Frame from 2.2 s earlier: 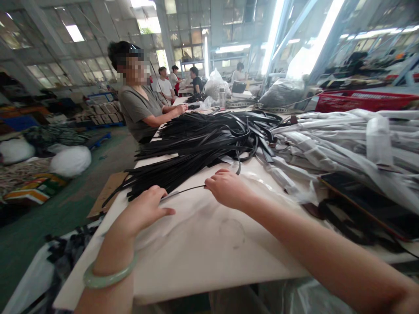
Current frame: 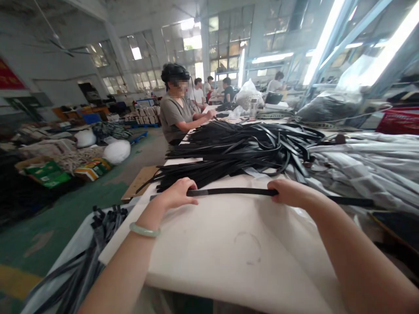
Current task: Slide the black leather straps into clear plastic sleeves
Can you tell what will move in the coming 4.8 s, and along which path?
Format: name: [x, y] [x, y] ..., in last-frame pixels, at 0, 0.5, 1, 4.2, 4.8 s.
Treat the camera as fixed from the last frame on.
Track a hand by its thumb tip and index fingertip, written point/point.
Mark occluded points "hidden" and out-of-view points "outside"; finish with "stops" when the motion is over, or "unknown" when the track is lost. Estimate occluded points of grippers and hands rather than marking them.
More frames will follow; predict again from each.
black leather strap: [239, 191] [218, 188] [199, 188] hidden hidden
clear plastic sleeve: [196, 193] [161, 195] [146, 197] hidden hidden
left hand: [197, 202]/[197, 191] [199, 193]/[193, 191] [190, 186]/[188, 189] unknown
right hand: [275, 198]/[272, 199] [251, 187]/[251, 184] [230, 199]/[229, 200] [201, 211]/[209, 220] [250, 191]/[250, 194]

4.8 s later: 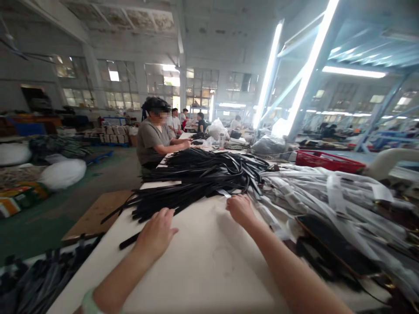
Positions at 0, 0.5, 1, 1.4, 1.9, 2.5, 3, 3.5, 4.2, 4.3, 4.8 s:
black leather strap: [134, 238] [134, 238] [134, 238] [134, 238] [134, 238] [187, 215] [224, 184] [217, 190] [216, 197] [216, 198] [221, 188]
clear plastic sleeve: [225, 194] [168, 244] [159, 257] [193, 233] [111, 298] outside [185, 248] [196, 244] [193, 258] [193, 259] [189, 257]
left hand: [174, 230]/[175, 215] [156, 262]/[143, 283] unknown
right hand: [226, 209]/[226, 212] [208, 221]/[209, 228] [197, 238]/[198, 228] [201, 234]/[202, 216] [198, 234]/[196, 216] [161, 240]/[161, 234] [212, 206]/[213, 208] [206, 222]/[210, 227] [202, 229]/[211, 230] [201, 231]/[211, 231] [217, 214]/[224, 208]

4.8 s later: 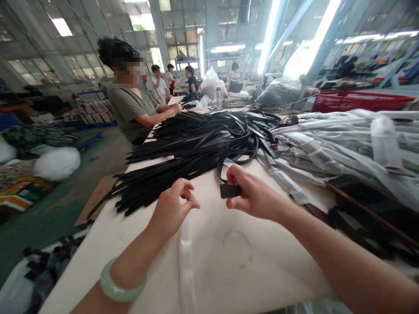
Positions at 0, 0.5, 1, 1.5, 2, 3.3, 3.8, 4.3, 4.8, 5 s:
black leather strap: [220, 174] [223, 171] [224, 173] [223, 175] [223, 174] [232, 169] [226, 179] [208, 245] hidden hidden
clear plastic sleeve: [186, 262] [186, 253] [187, 248] [187, 250] [187, 254] [190, 262] [176, 266] [128, 300] outside outside
left hand: [197, 203]/[193, 192] [195, 200]/[193, 187] [197, 201]/[193, 187] [195, 200]/[193, 187] [197, 199]/[194, 188] [206, 214]/[208, 200] [210, 224]/[210, 200] [184, 240]/[190, 208] outside/[112, 276] outside/[67, 309]
right hand: [218, 202]/[228, 188] [222, 193]/[235, 200] [220, 198]/[233, 205] [220, 199]/[235, 205] [220, 199]/[233, 207] [218, 218]/[226, 210] [215, 219]/[221, 219] [210, 216]/[212, 217] [144, 297]/[160, 287] [105, 312]/[131, 307]

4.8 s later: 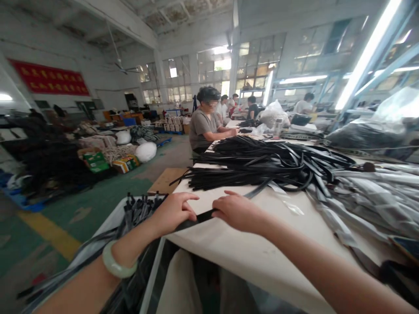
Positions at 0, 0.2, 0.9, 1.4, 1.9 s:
black leather strap: [204, 216] [191, 218] [172, 218] [193, 239] [199, 235]
clear plastic sleeve: [167, 235] [154, 239] [131, 268] [161, 278] [176, 266]
left hand: [193, 218]/[201, 201] [176, 221]/[186, 202] [161, 227]/[172, 209] [204, 227]/[213, 208] [209, 220]/[215, 203]
right hand: [214, 214]/[219, 218] [203, 207]/[208, 215] [193, 199]/[204, 204] [202, 228]/[213, 226] [213, 220]/[224, 226]

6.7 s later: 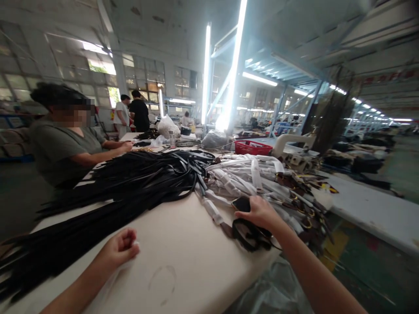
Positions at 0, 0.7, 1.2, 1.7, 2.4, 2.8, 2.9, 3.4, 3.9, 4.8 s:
clear plastic sleeve: [115, 279] [114, 276] [155, 256] [122, 274] [81, 297] [75, 308] [80, 306] [81, 312] [84, 310] [96, 304]
black leather strap: hidden hidden hidden hidden [155, 192] [162, 201] [163, 205] [174, 206] [173, 206] [166, 202]
left hand: [144, 245]/[133, 242] [141, 246]/[133, 237] [158, 257]/[153, 242] [128, 255]/[121, 247] [95, 244]/[89, 238] [99, 246]/[94, 232] [102, 247]/[100, 232] [106, 244]/[103, 230] [106, 248]/[109, 232] [129, 259]/[127, 246]
right hand: [239, 212]/[248, 204] [243, 213]/[253, 190] [202, 306]/[202, 250] [124, 261]/[128, 264] [121, 209]/[119, 205] [129, 211]/[128, 211] [131, 221]/[130, 223] [135, 225]/[136, 229] [136, 232]/[138, 237] [132, 242]/[143, 242]

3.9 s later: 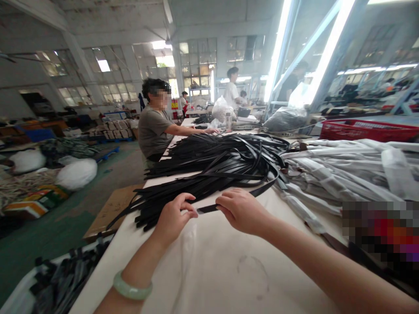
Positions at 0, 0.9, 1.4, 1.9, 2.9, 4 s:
clear plastic sleeve: [187, 257] [195, 257] [190, 258] [184, 268] [192, 272] [188, 271]
black leather strap: [261, 190] [246, 183] [218, 219] [242, 189] [240, 189] [219, 214]
left hand: [195, 213]/[195, 200] [216, 230]/[210, 216] [208, 236]/[210, 227] [220, 228]/[222, 232] [217, 223]/[215, 214] [211, 217]/[208, 208]
right hand: [220, 207]/[221, 212] [216, 215]/[225, 218] [219, 209]/[228, 214] [217, 216]/[226, 223] [217, 213]/[223, 218] [225, 201]/[228, 206]

